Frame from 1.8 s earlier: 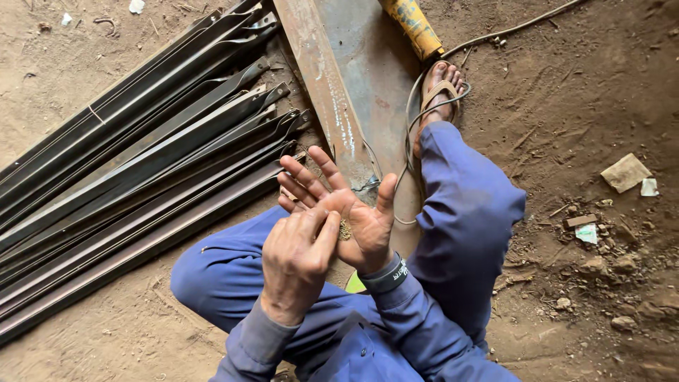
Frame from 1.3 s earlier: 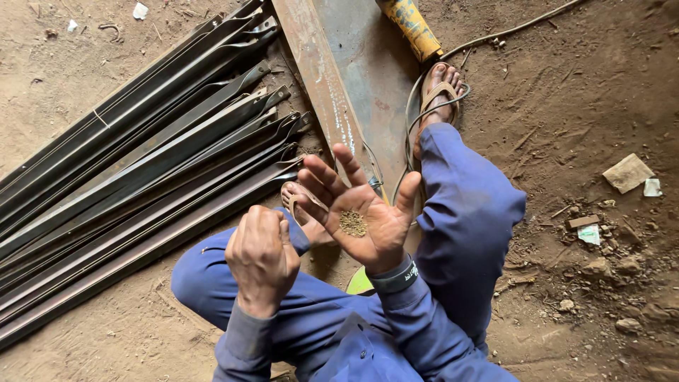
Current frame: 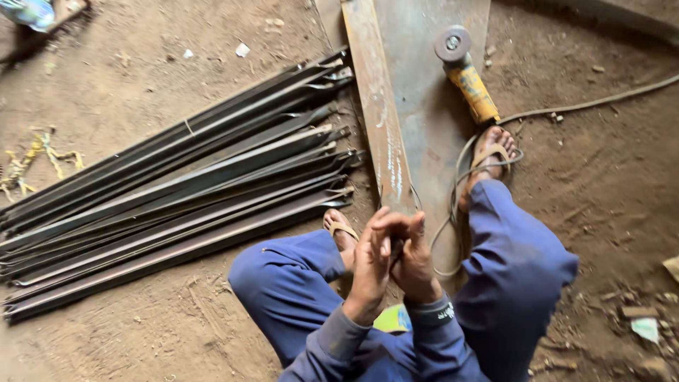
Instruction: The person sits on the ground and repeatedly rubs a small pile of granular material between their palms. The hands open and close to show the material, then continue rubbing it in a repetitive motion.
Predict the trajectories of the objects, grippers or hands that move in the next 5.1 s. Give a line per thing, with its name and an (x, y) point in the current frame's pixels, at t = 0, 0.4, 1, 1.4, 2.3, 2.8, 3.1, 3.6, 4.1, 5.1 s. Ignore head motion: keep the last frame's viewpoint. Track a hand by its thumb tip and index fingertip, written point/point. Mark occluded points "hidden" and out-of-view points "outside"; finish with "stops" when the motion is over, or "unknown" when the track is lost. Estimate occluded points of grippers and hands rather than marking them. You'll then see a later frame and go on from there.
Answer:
left hand: (403, 253)/(397, 214) (399, 242)/(371, 200) (403, 245)/(391, 205) (410, 256)/(398, 207) (399, 250)/(380, 210) (411, 261)/(402, 216) (402, 250)/(384, 212) (415, 254)/(416, 217) (421, 263)/(406, 212) (417, 269)/(410, 218)
right hand: (423, 220)/(380, 230) (426, 213)/(398, 224) (456, 223)/(397, 226) (461, 227)/(396, 228) (458, 232)/(401, 228) (476, 235)/(412, 235) (461, 238)/(401, 234) (465, 229)/(417, 241) (458, 224)/(421, 246) (474, 231)/(428, 241)

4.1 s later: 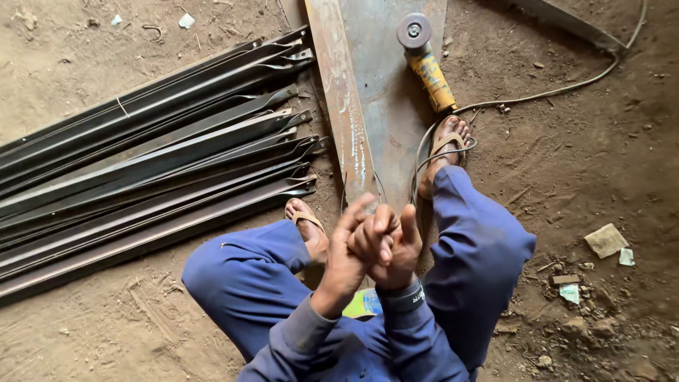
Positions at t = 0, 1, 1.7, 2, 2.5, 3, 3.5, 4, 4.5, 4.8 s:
left hand: (384, 248)/(367, 199) (381, 254)/(371, 204) (365, 235)/(333, 194) (372, 238)/(328, 194) (361, 243)/(341, 210) (385, 279)/(344, 213) (360, 245)/(369, 236) (371, 243)/(353, 202) (378, 243)/(350, 200) (379, 245)/(372, 201)
right hand: (417, 206)/(383, 230) (432, 212)/(390, 224) (445, 223)/(372, 200) (438, 216)/(358, 182) (439, 217)/(362, 180) (438, 219)/(369, 183) (400, 227)/(368, 191) (399, 210)/(373, 232) (406, 209)/(374, 231) (416, 213)/(379, 237)

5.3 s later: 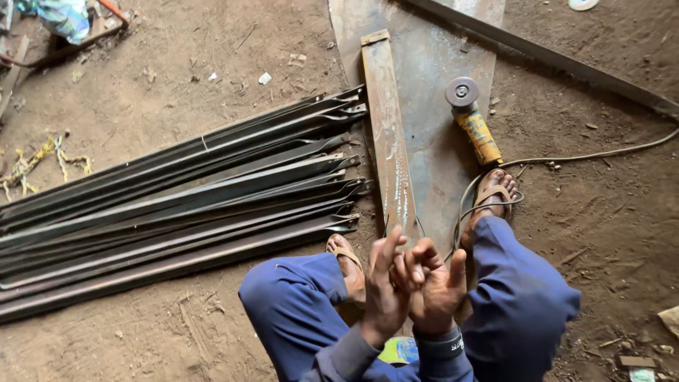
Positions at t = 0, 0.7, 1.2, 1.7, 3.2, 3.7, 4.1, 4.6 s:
left hand: (418, 274)/(398, 233) (417, 278)/(398, 236) (414, 275)/(395, 232) (408, 285)/(391, 241) (412, 279)/(395, 237) (407, 273)/(377, 231) (404, 274)/(381, 238) (395, 277)/(381, 243)

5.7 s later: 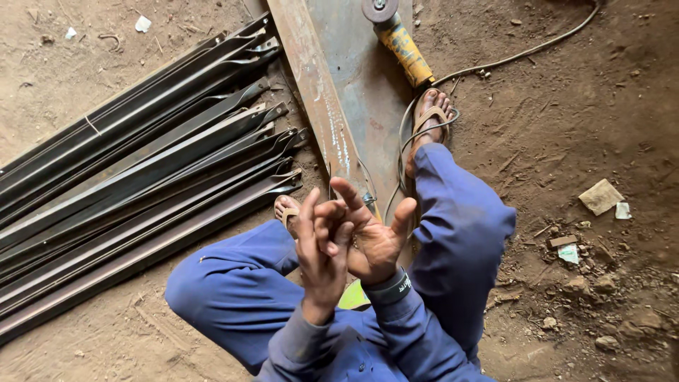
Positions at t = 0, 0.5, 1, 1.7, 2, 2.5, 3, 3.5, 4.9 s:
left hand: (348, 227)/(320, 196) (347, 235)/(329, 202) (376, 260)/(342, 206) (356, 227)/(354, 205) (348, 219)/(323, 188) (354, 229)/(331, 190) (364, 234)/(360, 205) (358, 233)/(338, 200) (346, 233)/(334, 199)
right hand: (420, 202)/(336, 181) (430, 200)/(349, 168) (431, 201)/(350, 169) (374, 199)/(336, 222) (388, 193)/(338, 207) (397, 200)/(357, 220) (398, 199)/(356, 218) (395, 201)/(351, 223) (432, 198)/(350, 160)

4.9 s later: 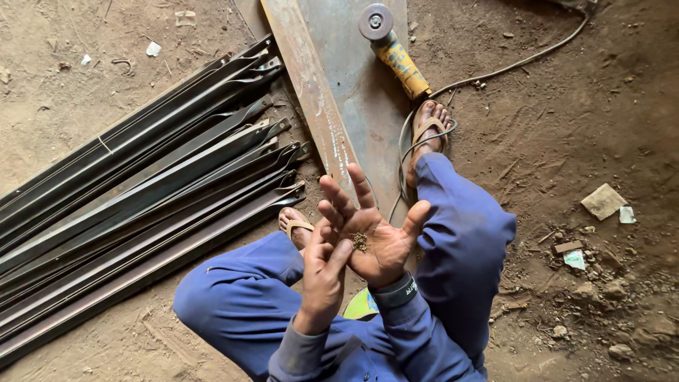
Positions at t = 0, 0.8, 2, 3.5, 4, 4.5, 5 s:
left hand: (349, 239)/(338, 206) (349, 242)/(336, 209) (392, 267)/(378, 225) (366, 257)/(366, 227) (367, 256)/(364, 233) (362, 249)/(360, 232) (362, 248)/(360, 240)
right hand: (433, 204)/(352, 167) (434, 207)/(352, 166) (406, 200)/(351, 182) (423, 200)/(356, 175) (413, 197)/(352, 178) (404, 196)/(350, 183) (397, 194)/(351, 183)

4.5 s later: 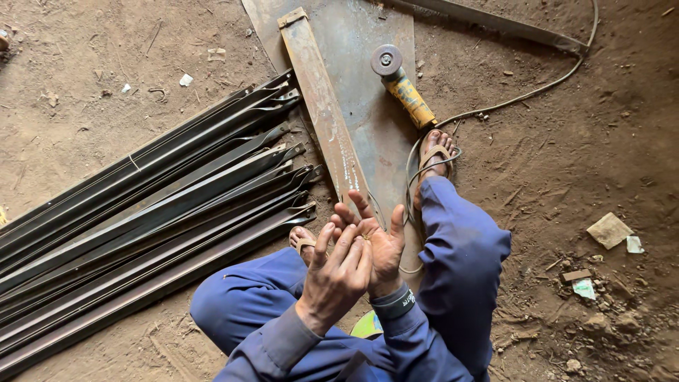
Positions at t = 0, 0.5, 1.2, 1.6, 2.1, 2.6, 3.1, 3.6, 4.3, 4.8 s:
left hand: (364, 254)/(362, 239) (363, 254)/(362, 247) (354, 256)/(357, 246) (356, 261)/(354, 244) (350, 259)/(352, 242) (351, 259)/(353, 243) (351, 256)/(352, 243) (350, 259)/(350, 244) (346, 267)/(346, 263) (346, 259)/(351, 246)
right hand: (404, 206)/(353, 193) (397, 206)/(354, 194) (383, 206)/(349, 197) (375, 207)/(346, 200) (368, 207)/(340, 201) (370, 208)/(343, 201) (368, 208)/(338, 203) (367, 209)/(336, 203) (388, 209)/(343, 199) (393, 208)/(346, 200)

